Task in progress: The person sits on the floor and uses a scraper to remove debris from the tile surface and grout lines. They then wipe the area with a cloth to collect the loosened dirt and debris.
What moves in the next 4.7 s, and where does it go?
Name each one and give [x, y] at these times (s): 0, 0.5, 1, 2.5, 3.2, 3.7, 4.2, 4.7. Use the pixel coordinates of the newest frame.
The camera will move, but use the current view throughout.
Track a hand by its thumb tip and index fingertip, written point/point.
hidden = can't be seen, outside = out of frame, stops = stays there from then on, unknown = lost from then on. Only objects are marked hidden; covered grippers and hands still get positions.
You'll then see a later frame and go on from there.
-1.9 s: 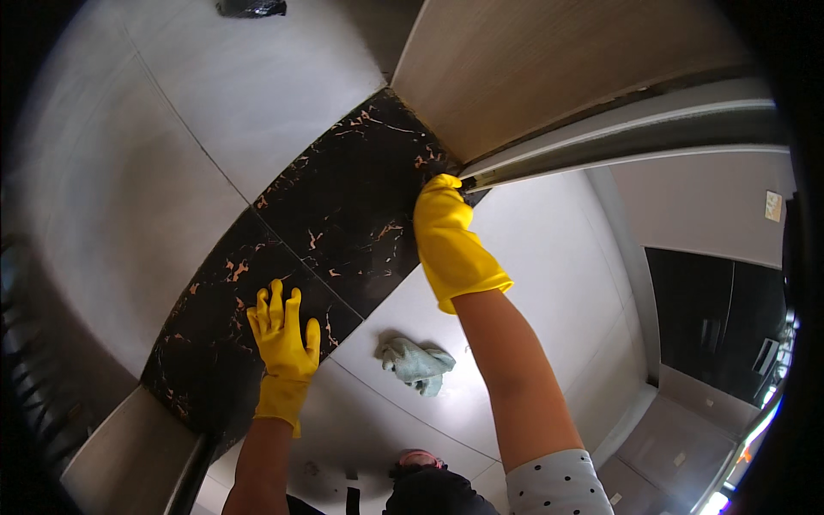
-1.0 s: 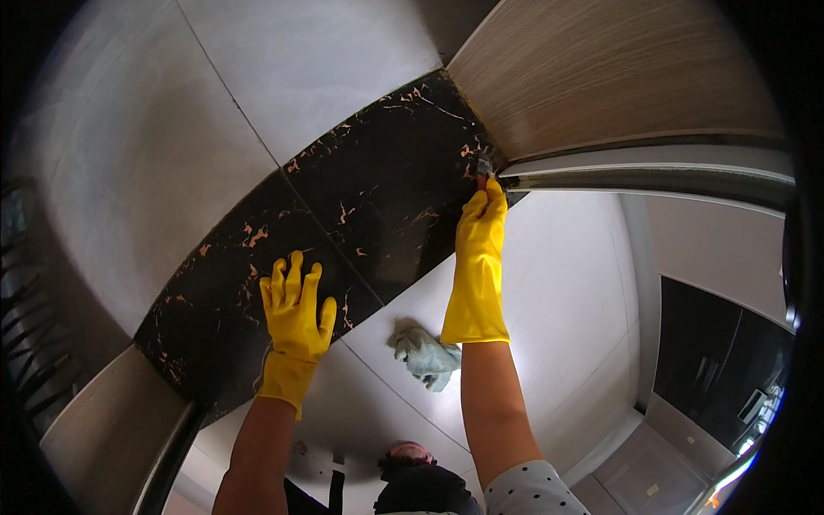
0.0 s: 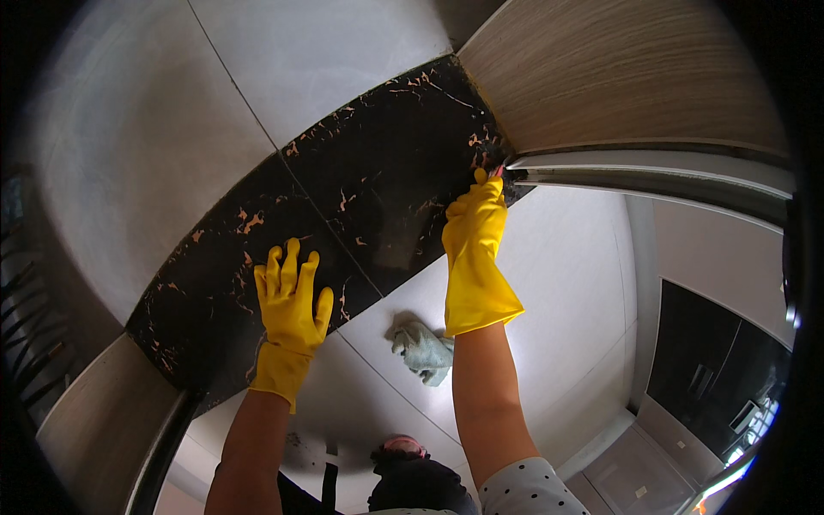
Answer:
small scraper with red handle: [498, 171] [497, 166] [501, 167] [505, 160] [503, 160] [504, 162] [506, 160] [503, 103]
right hand: [501, 173]/[478, 169] [501, 165]/[476, 165] [502, 165]/[477, 166] [506, 181]/[493, 167] [476, 175]/[479, 165] [493, 161]/[488, 155] [495, 168]/[484, 166] [486, 131]/[500, 118]

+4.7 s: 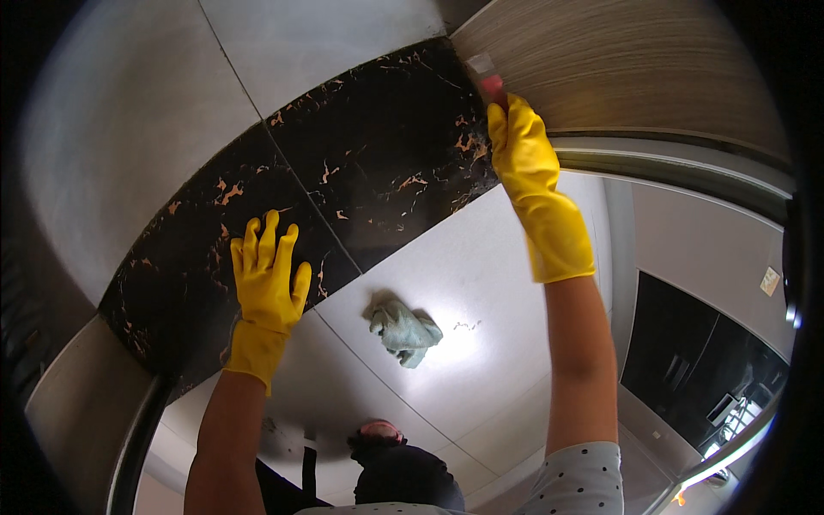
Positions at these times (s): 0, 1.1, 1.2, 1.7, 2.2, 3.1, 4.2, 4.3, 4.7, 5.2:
small scraper with red handle: [492, 85] hidden hidden [523, 137] [507, 125] [498, 127] [509, 128] [512, 127] [504, 150] [492, 182]
right hand: [474, 111]/[488, 100] [522, 126]/[527, 120] [520, 126]/[525, 121] [530, 131]/[532, 132] [523, 125]/[520, 121] [500, 120]/[509, 127] [502, 117]/[509, 120] [507, 117]/[512, 118] [505, 119]/[501, 114] [495, 141]/[491, 135]

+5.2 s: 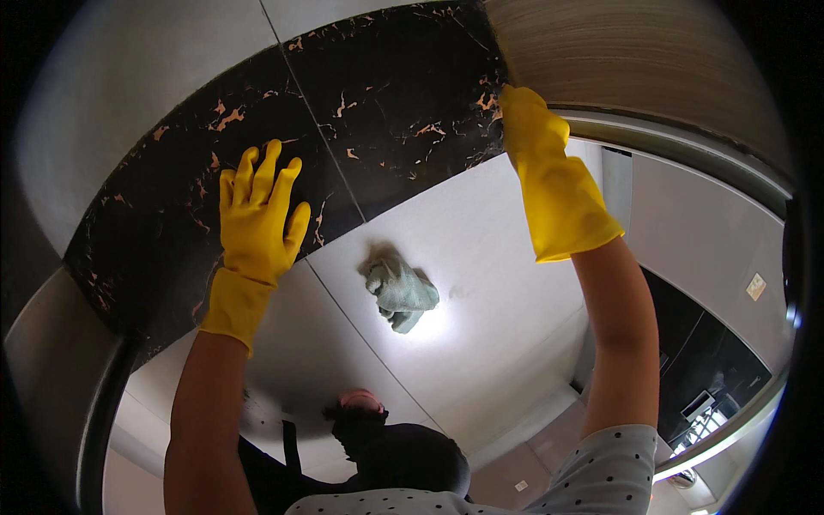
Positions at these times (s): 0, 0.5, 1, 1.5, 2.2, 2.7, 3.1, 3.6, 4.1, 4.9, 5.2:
small scraper with red handle: [501, 145] [486, 177] [423, 304] [336, 376] [299, 405] [253, 408] [246, 414] [232, 427] [241, 426] [238, 442] [240, 440]
gray-green cleaning cloth: [400, 291] [400, 291] [400, 291] [400, 291] [334, 334] [278, 398] [257, 404] [263, 375] [249, 406] [244, 405] [236, 431]
left hand: [295, 204]/[288, 162] [294, 202]/[290, 163] [329, 297]/[334, 278] [318, 368]/[339, 349] [294, 408]/[307, 393] [257, 414]/[266, 406] [250, 419]/[257, 410] [239, 430]/[227, 416] [245, 429]/[234, 419] [249, 449]/[255, 443] [247, 443]/[252, 436]
right hand: [508, 106]/[503, 100] [484, 193]/[491, 174] [429, 326]/[420, 305] [339, 391]/[330, 377] [349, 335]/[334, 316] [290, 408]/[275, 384] [264, 411]/[255, 382] [262, 391]/[259, 364] [258, 426]/[246, 393] [247, 422]/[242, 399] [236, 446]/[235, 421]

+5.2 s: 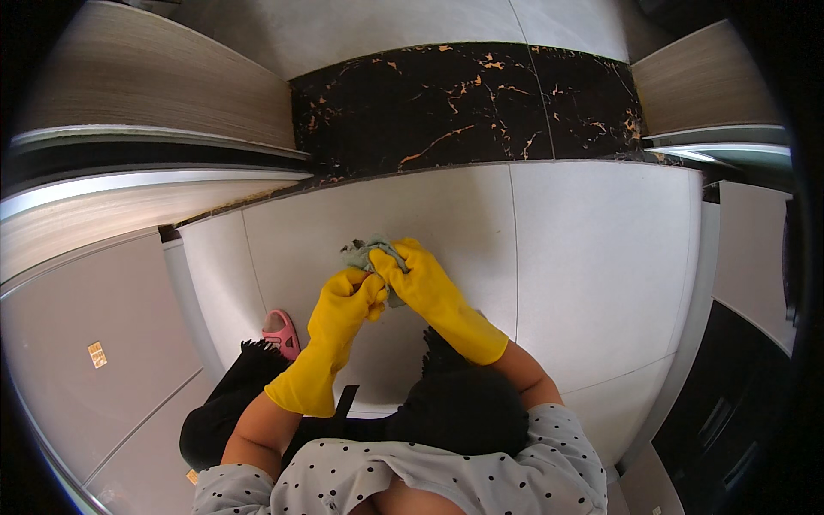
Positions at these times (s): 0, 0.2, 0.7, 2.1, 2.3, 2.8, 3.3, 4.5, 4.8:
small scraper with red handle: [367, 276] [362, 270] [374, 268] [375, 227] [365, 229] [355, 232] [402, 253] [445, 109] [442, 109]
gray-green cleaning cloth: [375, 260] [418, 232] [422, 220] [430, 236] [430, 236] [432, 233] [448, 244] [656, 182] [592, 182]
left hand: [374, 278]/[378, 282] [369, 276]/[377, 277] [378, 278]/[382, 275] [396, 230]/[399, 217] [377, 222]/[395, 215] [375, 230]/[375, 216] [431, 268]/[421, 231] [444, 108]/[446, 85] [444, 112]/[446, 88]
right hand: [372, 263]/[378, 254] [416, 229]/[417, 239] [427, 217]/[423, 211] [440, 254]/[434, 228] [447, 245]/[435, 223] [444, 242]/[440, 220] [453, 244]/[437, 235] [640, 185]/[649, 183] [580, 189]/[582, 186]

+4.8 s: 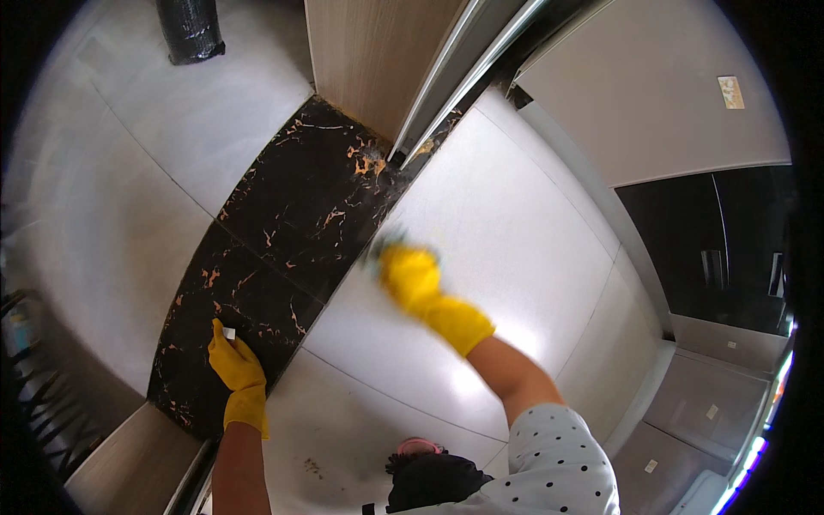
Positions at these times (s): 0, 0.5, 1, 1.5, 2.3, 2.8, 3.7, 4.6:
small scraper with red handle: [230, 337] [232, 335] [232, 336] [230, 340] [235, 338] [239, 337] [249, 333] [234, 341]
gray-green cleaning cloth: [390, 251] [464, 167] [431, 171] [395, 191] [394, 221] [335, 153] [394, 138] [360, 152]
right hand: [388, 267]/[388, 259] [457, 162]/[464, 151] [431, 183]/[434, 159] [409, 192]/[401, 176] [404, 223]/[404, 200] [354, 166]/[342, 142] [381, 161]/[387, 138] [368, 175]/[381, 141]

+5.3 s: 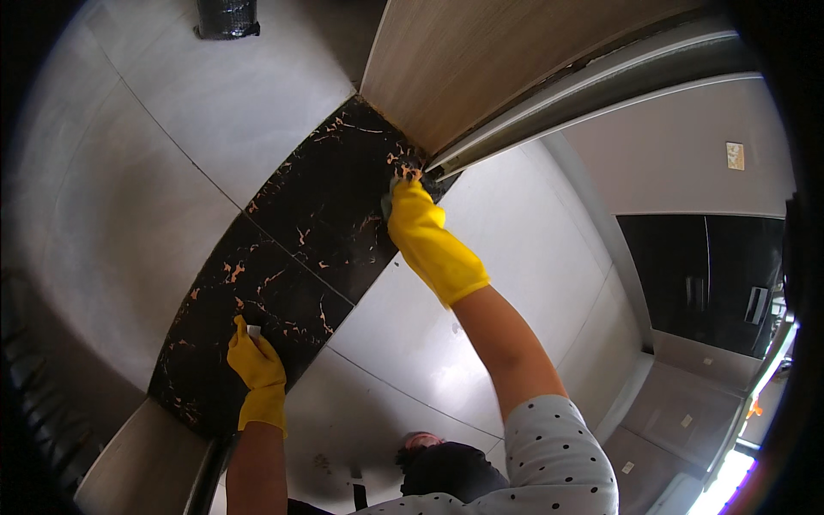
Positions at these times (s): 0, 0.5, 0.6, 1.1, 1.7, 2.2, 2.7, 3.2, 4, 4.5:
gray-green cleaning cloth: [393, 198] [393, 154] [405, 152] [372, 225] [436, 191] [423, 191] [414, 207] [428, 194] [413, 295] [380, 293]
right hand: [402, 201]/[403, 184] [381, 160]/[388, 144] [384, 161]/[390, 144] [386, 218]/[367, 201] [440, 207]/[426, 181] [418, 183]/[419, 178] [427, 205]/[414, 186] [429, 211]/[414, 190] [424, 279]/[407, 263] [380, 303]/[370, 283]

